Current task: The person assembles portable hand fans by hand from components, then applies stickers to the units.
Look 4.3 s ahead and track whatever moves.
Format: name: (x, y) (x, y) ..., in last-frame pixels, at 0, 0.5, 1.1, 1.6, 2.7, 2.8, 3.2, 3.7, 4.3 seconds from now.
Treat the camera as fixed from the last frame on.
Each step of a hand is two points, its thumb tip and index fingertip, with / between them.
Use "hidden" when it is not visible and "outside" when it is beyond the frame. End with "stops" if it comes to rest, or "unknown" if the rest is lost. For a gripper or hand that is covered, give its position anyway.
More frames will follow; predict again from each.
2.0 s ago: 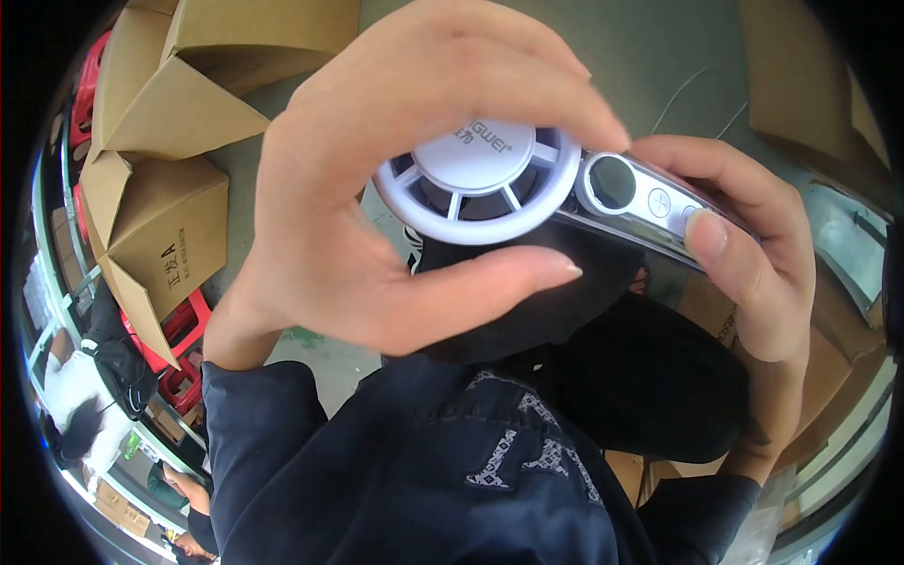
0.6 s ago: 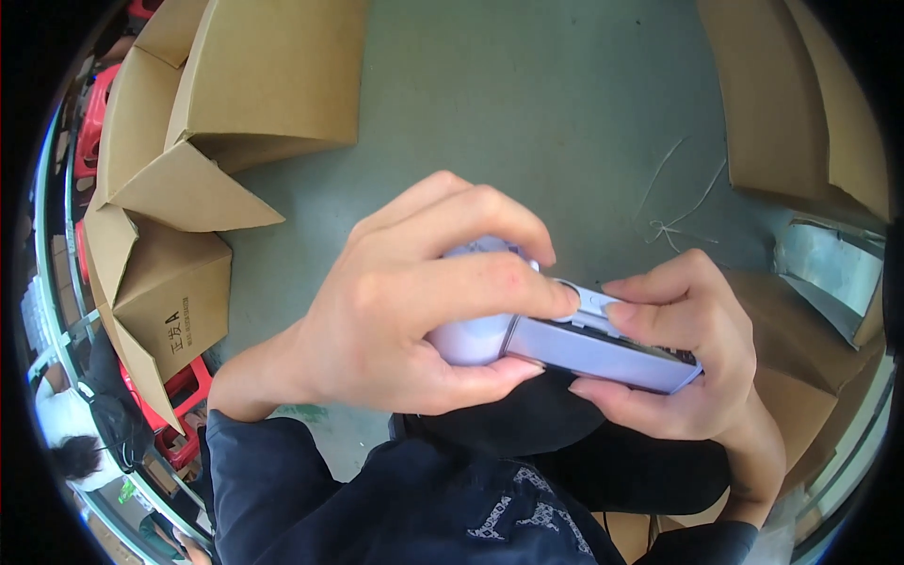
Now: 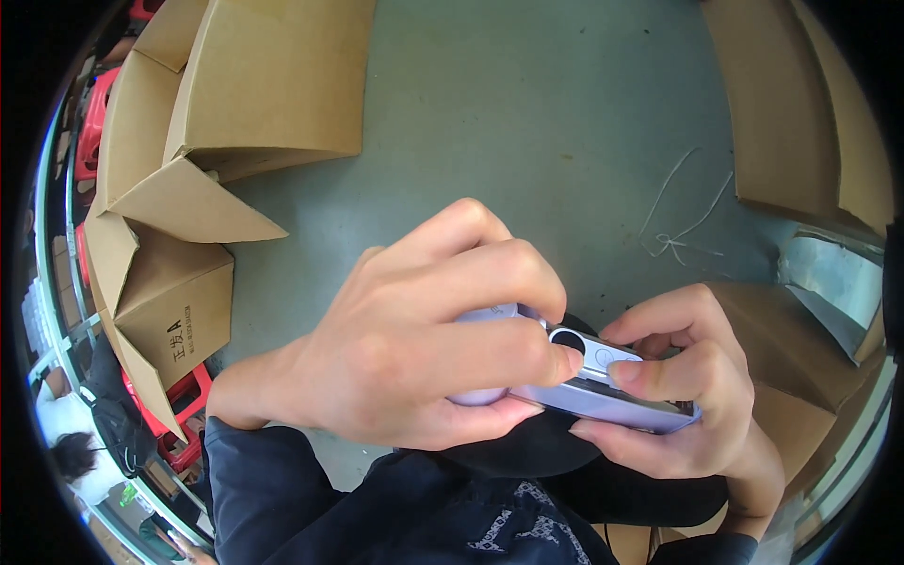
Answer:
lavender portable hand fan: (565, 367) (589, 303) (788, 329) (612, 336) (590, 341) (587, 339) (571, 338) (589, 341) (607, 324)
left hand: (522, 392)/(553, 362) (540, 363)/(635, 325) (686, 409)/(767, 185) (573, 378)/(608, 281) (547, 391)/(548, 280) (549, 391)/(544, 272) (580, 361)/(545, 260) (573, 411)/(558, 222) (597, 388)/(528, 174)
right hand: (577, 432)/(622, 380) (640, 429)/(631, 294) unknown

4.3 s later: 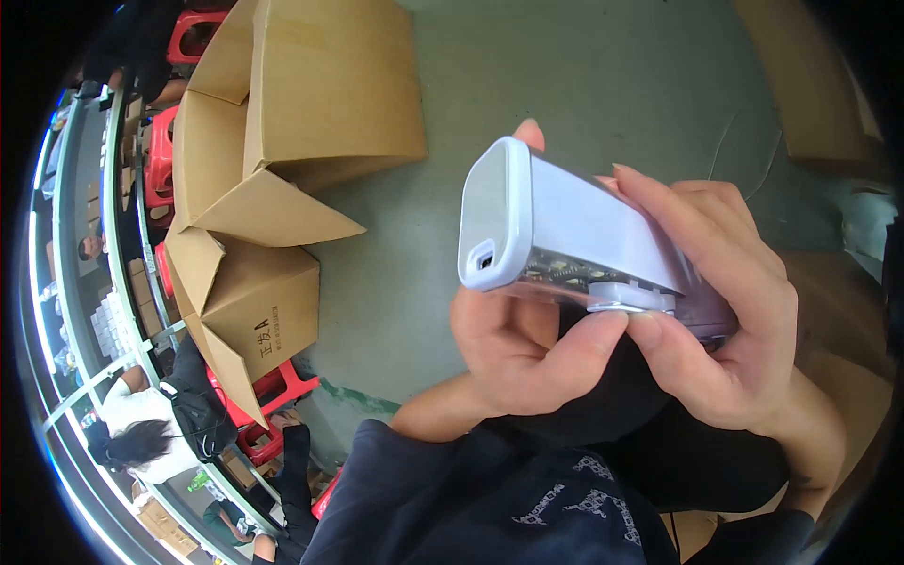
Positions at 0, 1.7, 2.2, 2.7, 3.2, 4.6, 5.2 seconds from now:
lavender portable hand fan: (600, 247) (551, 266) (549, 273) (616, 279) (636, 217) hidden hidden
left hand: (609, 318)/(509, 134) (550, 340)/(459, 164) (539, 343)/(439, 168) (579, 349)/(485, 188) (575, 264)/(453, 112) unknown
right hand: (648, 331)/(637, 178) (613, 335)/(599, 195) (627, 339)/(607, 196) (701, 318)/(597, 247) (711, 213)/(579, 194) unknown

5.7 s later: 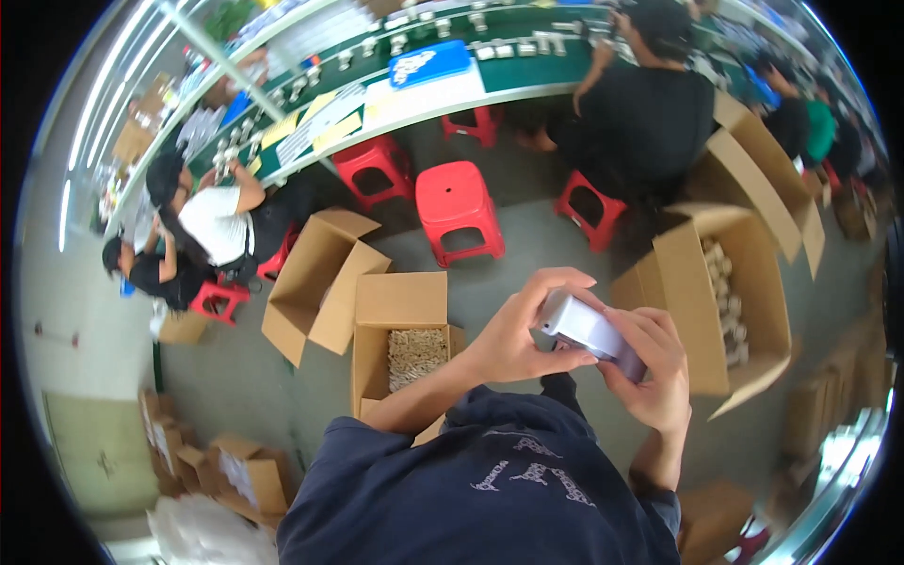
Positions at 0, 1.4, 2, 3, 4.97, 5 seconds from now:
lavender portable hand fan: (590, 332) (461, 10) (464, 42) (381, 120) (379, 116) (377, 112)
left hand: (588, 359)/(586, 277) (469, 21)/(439, 19) (468, 43)/(454, 52) (388, 118)/(373, 111) (384, 117)/(369, 112) (382, 113)/(365, 109)
right hand: (607, 364)/(610, 310) outside (465, 35)/(455, 35) (381, 103)/(381, 103) (387, 93)/(388, 93) (389, 88)/(390, 88)

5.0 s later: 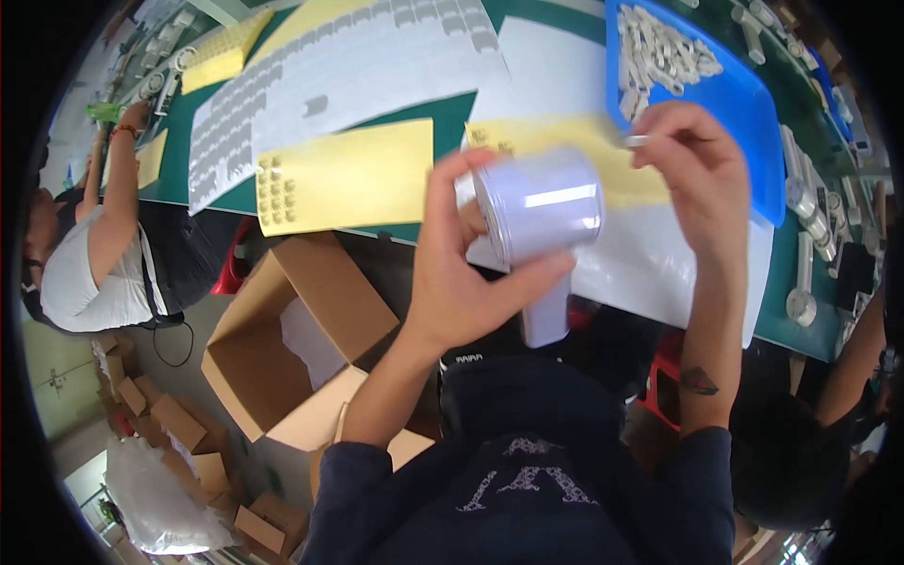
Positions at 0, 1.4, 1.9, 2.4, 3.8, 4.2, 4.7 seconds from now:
lavender portable hand fan: (541, 233) (571, 206) (575, 209) (575, 211) (568, 210) (567, 162) (381, 40)
small silver sticker: (636, 141) (590, 230) (592, 216) (592, 216) (584, 214) (636, 201) hidden
left hand: (561, 262)/(496, 155) (586, 120)/(560, 93) (588, 121)/(557, 93) (585, 120)/(554, 88) (583, 125)/(550, 92) (567, 139)/(512, 83) (410, 31)/(325, 9)
right hand: (640, 145)/(642, 141) (621, 234)/(620, 198) (599, 208)/(592, 175) (601, 206)/(594, 176) (593, 213)/(575, 196) (623, 216)/(642, 174) (667, 208)/(686, 166)

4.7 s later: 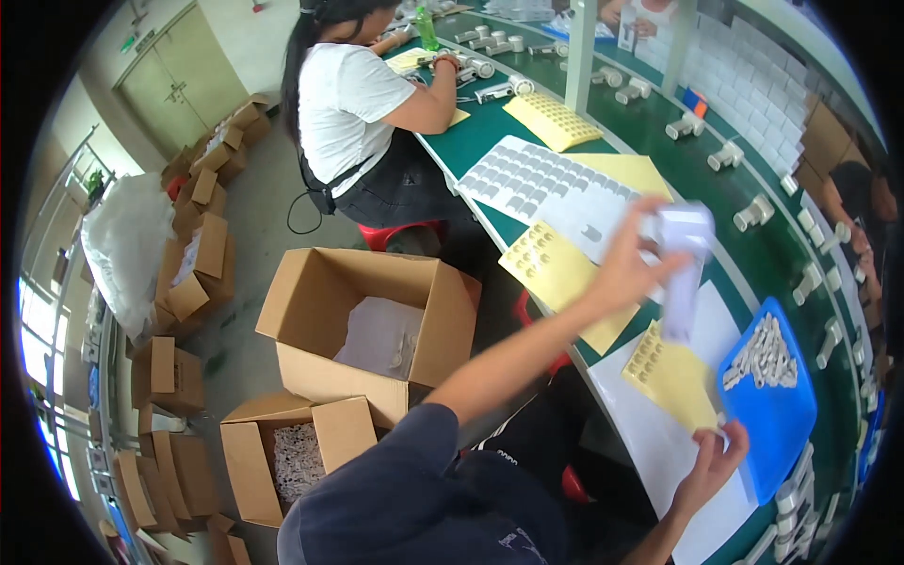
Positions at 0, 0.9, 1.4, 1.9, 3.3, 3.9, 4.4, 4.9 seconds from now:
lavender portable hand fan: (682, 261) (487, 122) (479, 114) (441, 54) stops
small yellow sticker sheet: (675, 379) (675, 379) (675, 379) (675, 379) (675, 379) (683, 434) (679, 439) (681, 446)
left hand: (680, 256)/(656, 199) (488, 110)/(470, 96) (486, 138)/(465, 120) (478, 145)/(457, 131) (573, 433)/(579, 423) (657, 426)/(685, 390) (640, 427)/(674, 389) (639, 433)/(674, 395)
right hand: (707, 440)/(733, 423) (657, 548)/(683, 531) (659, 540)/(660, 533) (652, 548)/(681, 529) (670, 436)/(690, 402) (674, 486)/(704, 453) (687, 422)/(704, 401) (677, 411)/(690, 394)

